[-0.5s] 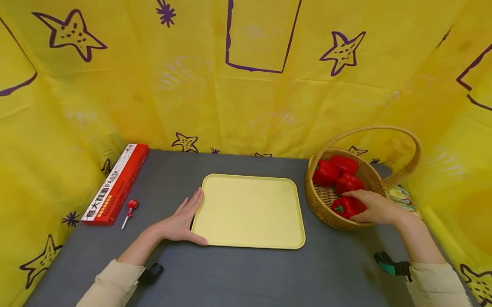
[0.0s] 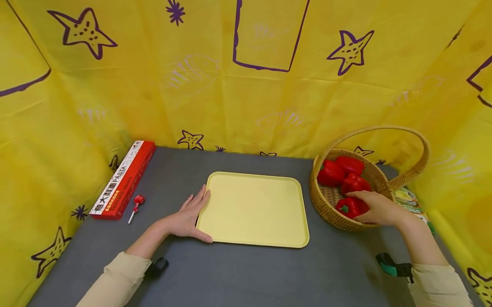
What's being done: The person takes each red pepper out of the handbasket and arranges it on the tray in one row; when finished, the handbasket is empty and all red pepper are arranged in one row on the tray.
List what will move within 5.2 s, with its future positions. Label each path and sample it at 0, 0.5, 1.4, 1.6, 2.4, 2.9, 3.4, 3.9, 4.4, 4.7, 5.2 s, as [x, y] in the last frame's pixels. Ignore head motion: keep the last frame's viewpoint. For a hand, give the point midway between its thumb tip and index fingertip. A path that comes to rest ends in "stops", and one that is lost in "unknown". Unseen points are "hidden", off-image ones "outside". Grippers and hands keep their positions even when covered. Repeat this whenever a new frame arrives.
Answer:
red bell pepper: [352, 207] [352, 207] [346, 199] [345, 196] [342, 186] [332, 182] [309, 184] [288, 190] [272, 193] [263, 194] [249, 192]
right hand: [349, 210] [349, 209] [350, 201] [350, 197] [352, 185] [339, 181] [316, 182] [293, 190] [275, 193] [265, 192] [252, 190]

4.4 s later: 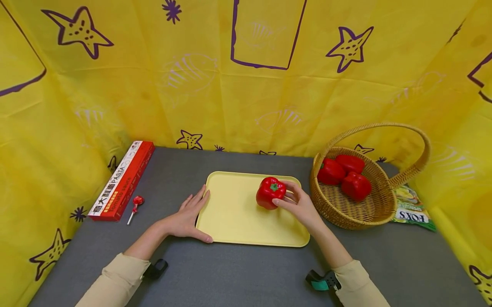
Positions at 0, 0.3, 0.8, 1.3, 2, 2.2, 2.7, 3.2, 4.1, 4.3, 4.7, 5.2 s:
red bell pepper: [271, 193] [262, 194] [249, 192] [237, 190] [222, 187] [219, 186] [216, 186] stops
right hand: [275, 192] [265, 192] [251, 189] [240, 187] [224, 182] [222, 181] [218, 182] [218, 182] [220, 186] [227, 186] [241, 188] [263, 185]

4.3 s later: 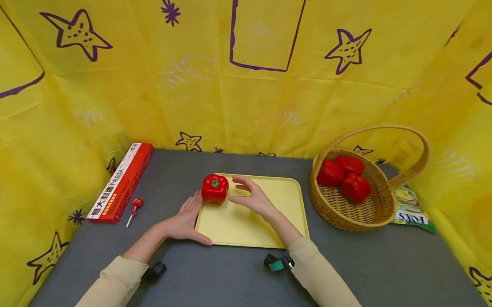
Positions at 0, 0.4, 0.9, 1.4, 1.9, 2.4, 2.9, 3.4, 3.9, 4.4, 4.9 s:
right hand: [227, 188] [240, 189] [263, 187] [287, 184] [313, 184] [325, 180] [326, 168] [325, 171] [323, 171] [326, 170] [332, 162]

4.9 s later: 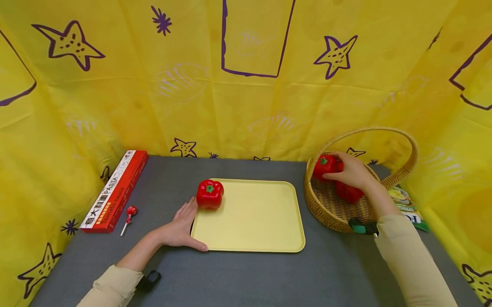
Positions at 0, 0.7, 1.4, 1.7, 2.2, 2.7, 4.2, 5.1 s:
red bell pepper: [326, 168] [330, 168] [329, 178] [324, 179] [304, 184] [284, 190] [253, 197] [240, 196]
right hand: [325, 164] [335, 166] [334, 175] [328, 176] [307, 180] [286, 187] [254, 196] [242, 194]

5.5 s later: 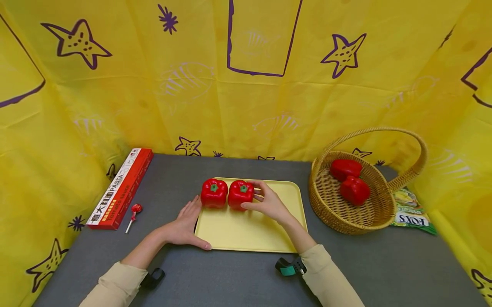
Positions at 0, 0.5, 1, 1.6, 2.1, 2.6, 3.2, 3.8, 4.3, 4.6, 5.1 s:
red bell pepper: [354, 190] [354, 190] [354, 190] [354, 190] [354, 190] [354, 190] [354, 190] [355, 187] [343, 200] stops
right hand: [242, 193] [241, 194] [247, 194] [262, 191] [281, 188] [301, 184] [330, 180] [346, 178] [351, 181] [343, 189] [341, 191]

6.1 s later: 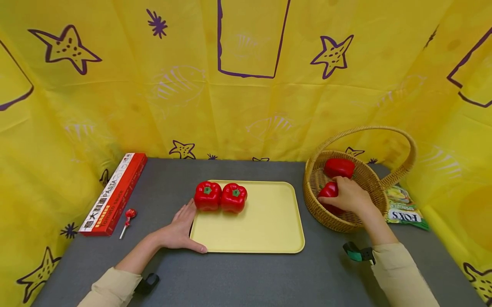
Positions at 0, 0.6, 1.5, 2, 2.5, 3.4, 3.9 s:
red bell pepper: [331, 196] [332, 194] [330, 186] [316, 185] [298, 191] [280, 199] [269, 201]
right hand: [325, 191] [329, 190] [330, 182] [316, 181] [298, 188] [279, 198] [268, 201]

